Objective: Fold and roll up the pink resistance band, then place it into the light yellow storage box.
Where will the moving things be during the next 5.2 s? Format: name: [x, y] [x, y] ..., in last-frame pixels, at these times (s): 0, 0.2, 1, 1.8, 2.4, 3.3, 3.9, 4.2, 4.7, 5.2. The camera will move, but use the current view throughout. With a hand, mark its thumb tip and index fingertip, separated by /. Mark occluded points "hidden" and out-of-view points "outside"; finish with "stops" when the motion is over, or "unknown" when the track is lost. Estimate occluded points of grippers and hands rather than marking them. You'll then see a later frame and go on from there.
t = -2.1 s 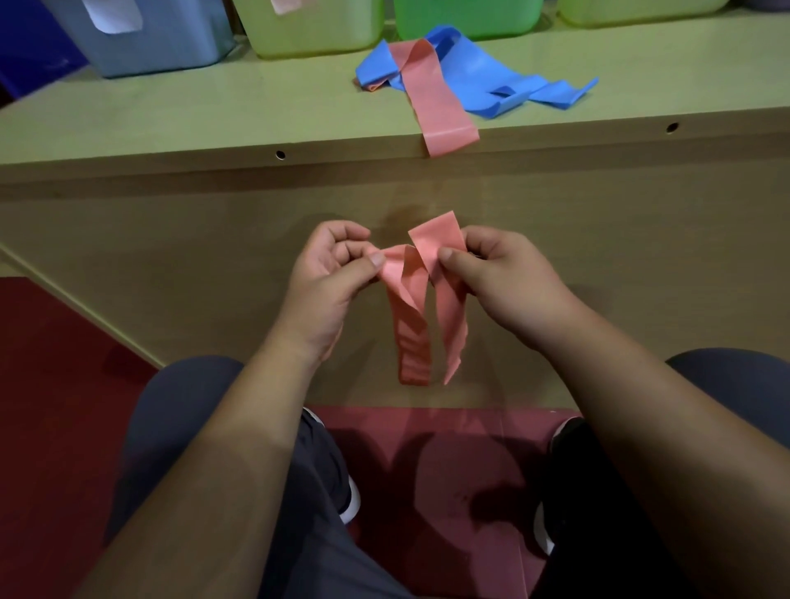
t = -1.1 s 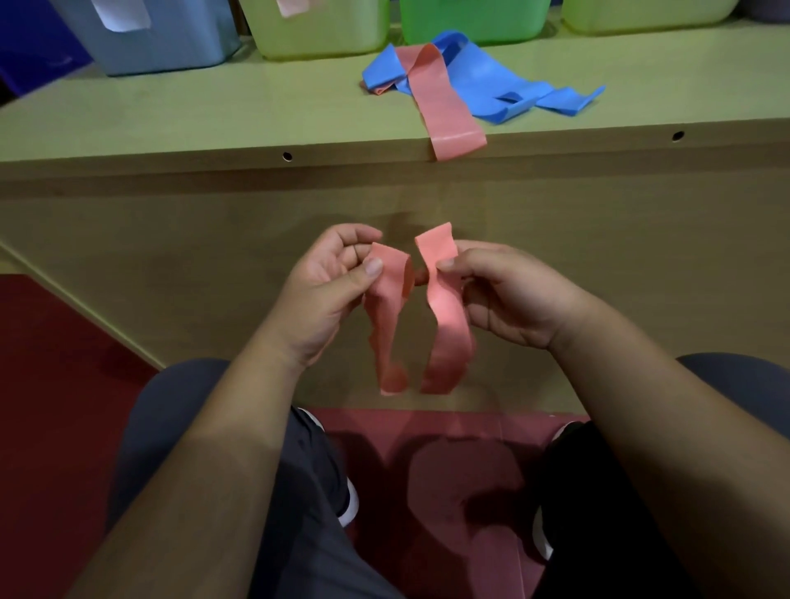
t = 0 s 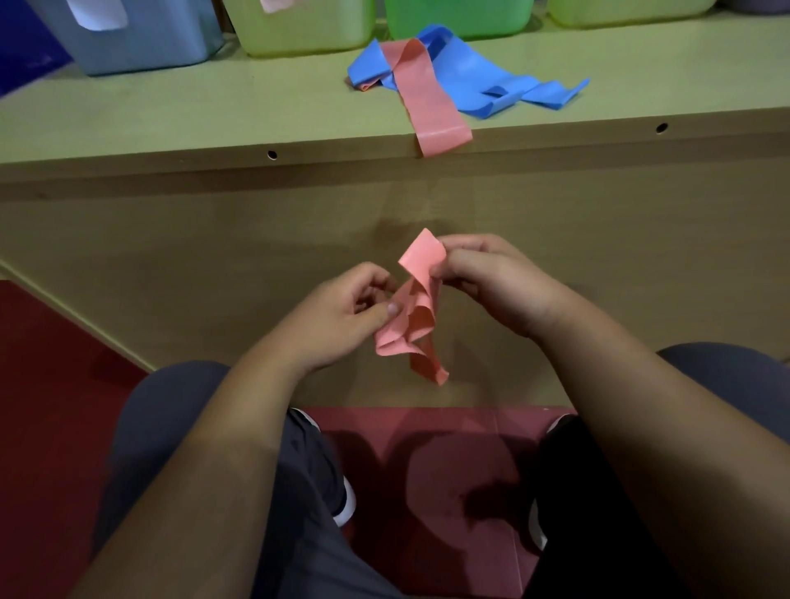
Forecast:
pink resistance band: [426, 272] [423, 287] [428, 332] [445, 283] [456, 335] [456, 317] [448, 333] [437, 331] [433, 322] [427, 333]
pink resistance band: [400, 326] [398, 327] [383, 362] [390, 319] [395, 359] [418, 341] [412, 349] [405, 341] [383, 337] [407, 351]
left hand: [393, 308]/[395, 294] [388, 303]/[379, 310] [388, 331]/[354, 346] [379, 291]/[362, 330] [387, 343]/[334, 382] [396, 301]/[398, 307] [386, 298]/[396, 300] [383, 294]/[390, 297] [390, 291]/[389, 294] [396, 296]/[398, 297]
right hand: [438, 274]/[418, 279] [432, 286]/[423, 295] [434, 318]/[434, 332] [447, 282]/[432, 289] [459, 329]/[451, 341] [436, 296]/[416, 295] [428, 300]/[408, 297] [428, 303]/[407, 302] [429, 310]/[416, 312] [420, 314]/[413, 318]

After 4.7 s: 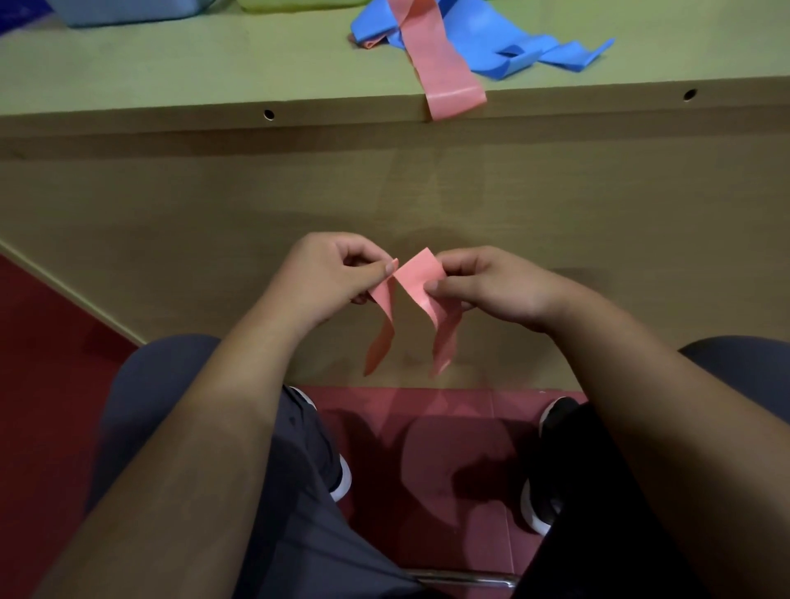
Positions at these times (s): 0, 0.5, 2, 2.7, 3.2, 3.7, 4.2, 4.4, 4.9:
pink resistance band: [436, 300] [430, 311] [439, 319] [420, 319] [409, 307] [423, 274] [472, 252] [484, 232] [498, 225]
pink resistance band: [384, 314] [409, 329] [418, 342] hidden hidden hidden hidden hidden hidden
left hand: [392, 266]/[391, 270] [399, 271]/[400, 273] [412, 287]/[413, 276] [401, 272]/[418, 262] [402, 258]/[420, 248] [408, 216]/[419, 191] [428, 113]/[448, 77] [438, 118]/[457, 77] [420, 51]/[427, 11]
right hand: [432, 287]/[419, 289] [423, 291]/[415, 295] [412, 285]/[426, 305] [410, 278]/[423, 272] [409, 281]/[405, 269] [425, 242]/[422, 252] [469, 180]/[468, 201] [487, 165]/[492, 188] [506, 149]/[500, 161]

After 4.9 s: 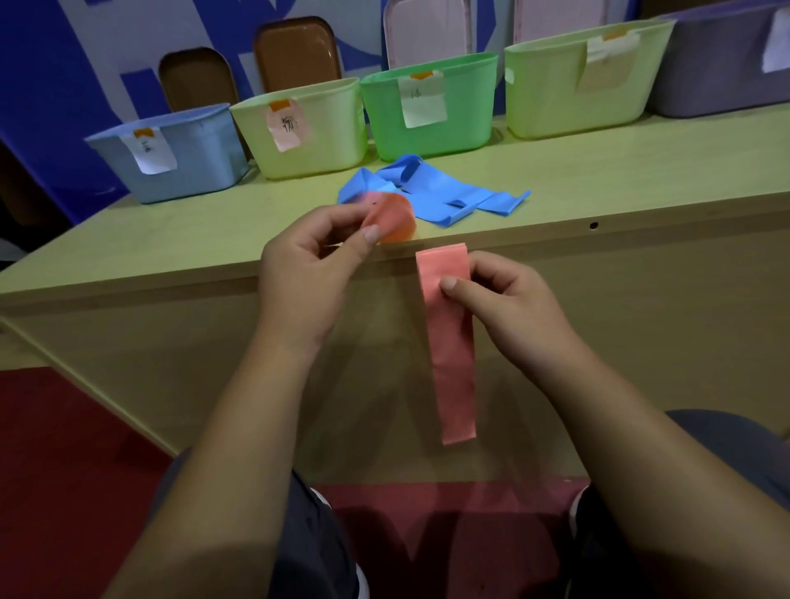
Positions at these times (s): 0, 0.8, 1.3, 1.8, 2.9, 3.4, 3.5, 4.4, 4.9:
pink resistance band: [451, 340] [455, 359] [425, 394] [417, 412] [408, 390] [407, 406] [408, 406] [426, 390] [409, 391]
pink resistance band: [390, 216] [406, 426] [395, 388] [393, 441] [389, 409] [389, 424] [394, 426] [391, 385] [384, 380]
left hand: [373, 234]/[374, 212] [373, 366]/[384, 355] [370, 353]/[375, 350] [371, 356]/[374, 356] [372, 362]/[371, 350] [372, 361]/[377, 348] [374, 362]/[374, 351] [348, 367]/[345, 365] [370, 371]/[356, 355]
right hand: [448, 284]/[446, 292] [455, 340]/[451, 346] [414, 363]/[406, 366] [397, 376]/[392, 371] [404, 357]/[399, 361] [403, 363]/[395, 365] [403, 364]/[396, 365] [414, 363]/[413, 371] [405, 357]/[412, 366]

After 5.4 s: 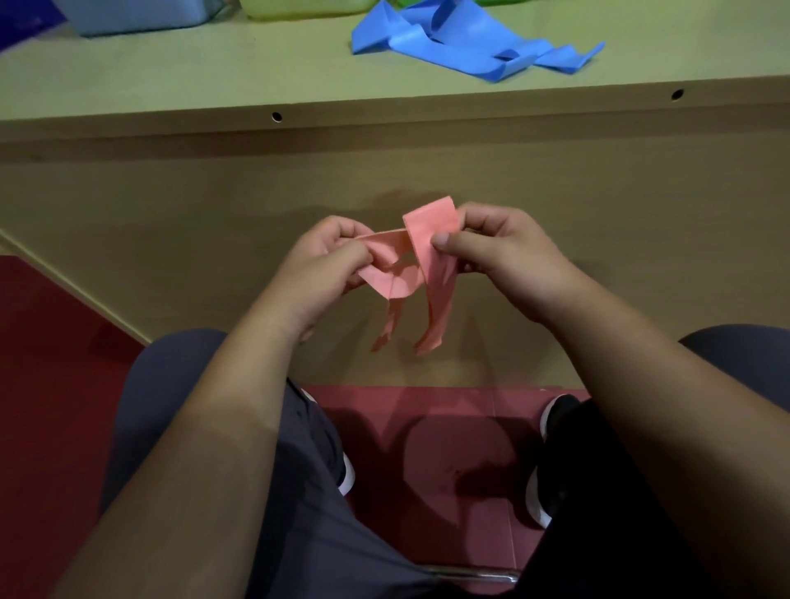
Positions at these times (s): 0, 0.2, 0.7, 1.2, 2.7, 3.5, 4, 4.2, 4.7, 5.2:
pink resistance band: [437, 266] [442, 276] [440, 314] [455, 279] [451, 307] [431, 315] [431, 297] [423, 312] [428, 316] [435, 319]
pink resistance band: [391, 272] [383, 266] [354, 277] [382, 288] [413, 301] [399, 319] [377, 285] [379, 335] [407, 323] [393, 348]
left hand: [378, 259]/[379, 240] [374, 245]/[369, 225] [347, 262]/[363, 220] [392, 291]/[374, 305] [381, 289]/[397, 270] [383, 259]/[390, 259] [372, 257]/[380, 260] [383, 262]/[389, 262] [394, 265]/[399, 265] [393, 261]/[398, 265]
right hand: [439, 242]/[443, 251] [437, 254]/[426, 252] [448, 265]/[414, 258] [455, 251]/[420, 239] [440, 274]/[414, 272] [427, 282]/[400, 273] [428, 283]/[423, 284] [415, 292]/[410, 294] [413, 284]/[408, 294] [413, 278]/[413, 290]

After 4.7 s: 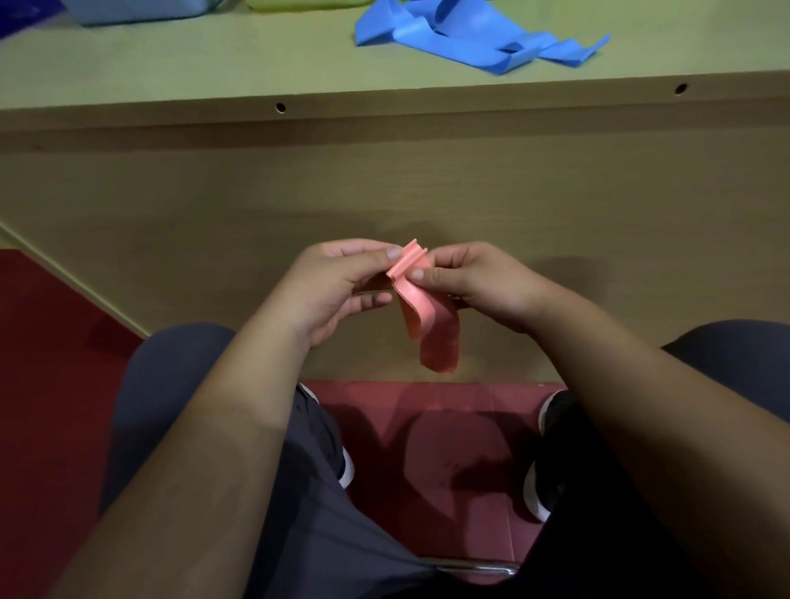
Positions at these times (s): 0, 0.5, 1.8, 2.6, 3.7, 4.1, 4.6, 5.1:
pink resistance band: [431, 309] [437, 311] [442, 309] [405, 303] [403, 279] [419, 299] [410, 298] [416, 306]
pink resistance band: [410, 315] [395, 340] [410, 333] hidden hidden hidden hidden hidden
left hand: [397, 257]/[402, 257] [396, 253]/[401, 257] [398, 255]/[405, 258] [395, 260]/[406, 244] [386, 231]/[387, 217] [400, 233]/[401, 227] [401, 243]/[402, 232] [401, 240]/[401, 233]
right hand: [415, 276]/[411, 287] [416, 270]/[415, 282] [414, 269]/[411, 279] [412, 259]/[405, 255] [418, 240]/[409, 234] [424, 244]/[420, 250] [413, 237]/[416, 261] [420, 236]/[421, 256]

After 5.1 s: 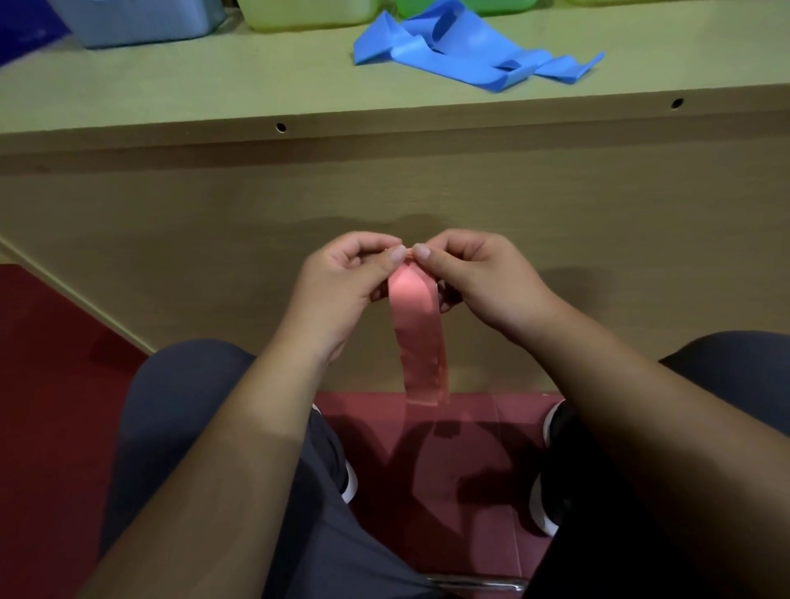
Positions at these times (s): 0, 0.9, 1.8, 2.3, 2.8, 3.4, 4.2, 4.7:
pink resistance band: [417, 321] [417, 324] [409, 316] [420, 312] [412, 312] [412, 304] [412, 301] [430, 298]
left hand: [401, 256]/[401, 249] [401, 272]/[392, 255] [404, 268]/[398, 254] [404, 269]/[407, 253] [400, 263]/[397, 246] [405, 265]/[404, 256] [400, 257]/[401, 244] [407, 263]/[406, 244]
right hand: [421, 251]/[422, 272] [419, 260]/[413, 260] [420, 253]/[415, 254] [421, 262]/[418, 251] [421, 252]/[413, 252] [426, 257]/[424, 241] [428, 250]/[424, 244] [431, 247]/[430, 237]

